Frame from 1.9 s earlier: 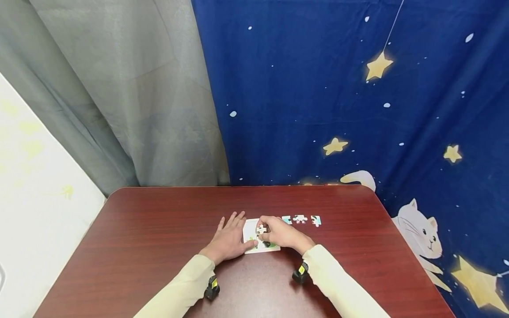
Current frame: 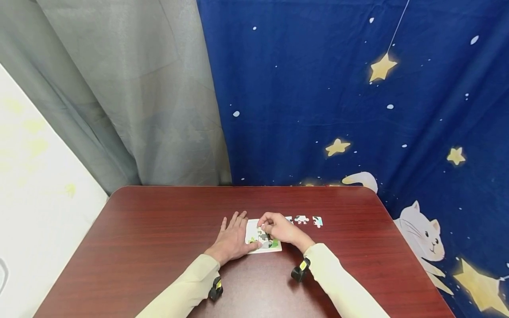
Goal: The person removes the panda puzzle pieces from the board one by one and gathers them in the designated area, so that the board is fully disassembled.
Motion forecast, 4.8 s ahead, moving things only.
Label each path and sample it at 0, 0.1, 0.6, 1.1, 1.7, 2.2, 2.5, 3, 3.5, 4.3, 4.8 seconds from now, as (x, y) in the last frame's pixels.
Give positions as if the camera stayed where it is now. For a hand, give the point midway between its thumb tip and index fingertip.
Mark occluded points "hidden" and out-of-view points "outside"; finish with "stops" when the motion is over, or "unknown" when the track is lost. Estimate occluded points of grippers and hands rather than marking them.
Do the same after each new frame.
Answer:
white four-tab panda puzzle piece: (262, 232) (262, 232) (261, 230) (282, 230) (306, 232) stops
right hand: (256, 229) (256, 229) (256, 225) (276, 222) (302, 226) (303, 229) (303, 227) (292, 227) (273, 233) (269, 236) (269, 239)

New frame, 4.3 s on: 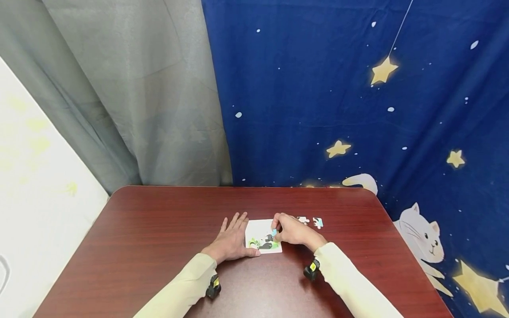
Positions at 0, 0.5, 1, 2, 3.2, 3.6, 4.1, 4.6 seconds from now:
blue and black panda puzzle piece: (273, 234) (274, 236) (275, 231) (316, 235) (318, 237) (320, 236) stops
right hand: (270, 236) (270, 239) (271, 235) (311, 234) (309, 232) (290, 232) (261, 238) (255, 242)

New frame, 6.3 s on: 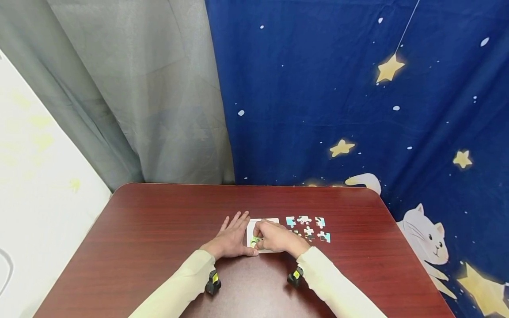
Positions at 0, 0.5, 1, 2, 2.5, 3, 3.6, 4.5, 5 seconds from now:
yellow-green corner puzzle piece: (255, 242) (257, 242) (255, 242) (277, 235) (291, 247) (296, 252) stops
right hand: (251, 245) (251, 243) (252, 242) (274, 232) (289, 244) (292, 248) (285, 243) (262, 245) (263, 246)

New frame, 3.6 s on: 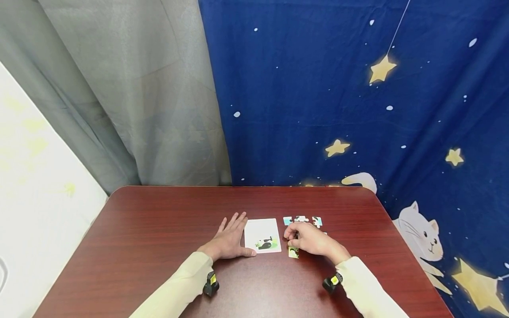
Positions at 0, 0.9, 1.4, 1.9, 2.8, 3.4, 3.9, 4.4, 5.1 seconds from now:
dark panda-body puzzle piece: (265, 245) (263, 244) (263, 245) (264, 245) (279, 248) (294, 252) (305, 250) (310, 250) (311, 254)
right hand: (283, 243) (260, 246) (260, 246) (260, 247) (276, 246) (291, 250) (303, 249) (309, 249) (301, 244)

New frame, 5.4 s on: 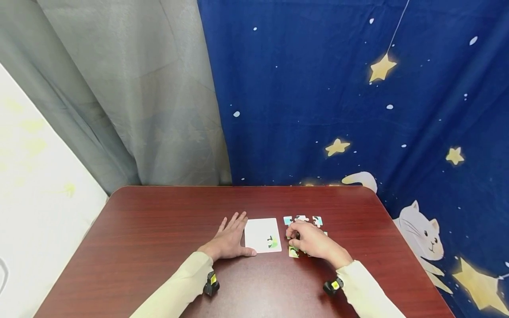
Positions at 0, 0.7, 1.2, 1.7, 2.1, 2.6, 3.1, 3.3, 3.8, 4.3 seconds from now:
green and black corner puzzle piece: (273, 242) (273, 242) (273, 241) (273, 242) (274, 244) (288, 247) (302, 249) (309, 248) (324, 248) (329, 250)
right hand: (285, 241) (266, 244) (266, 242) (267, 239) (270, 237) (284, 240) (299, 243) (306, 242) (322, 243) (326, 246)

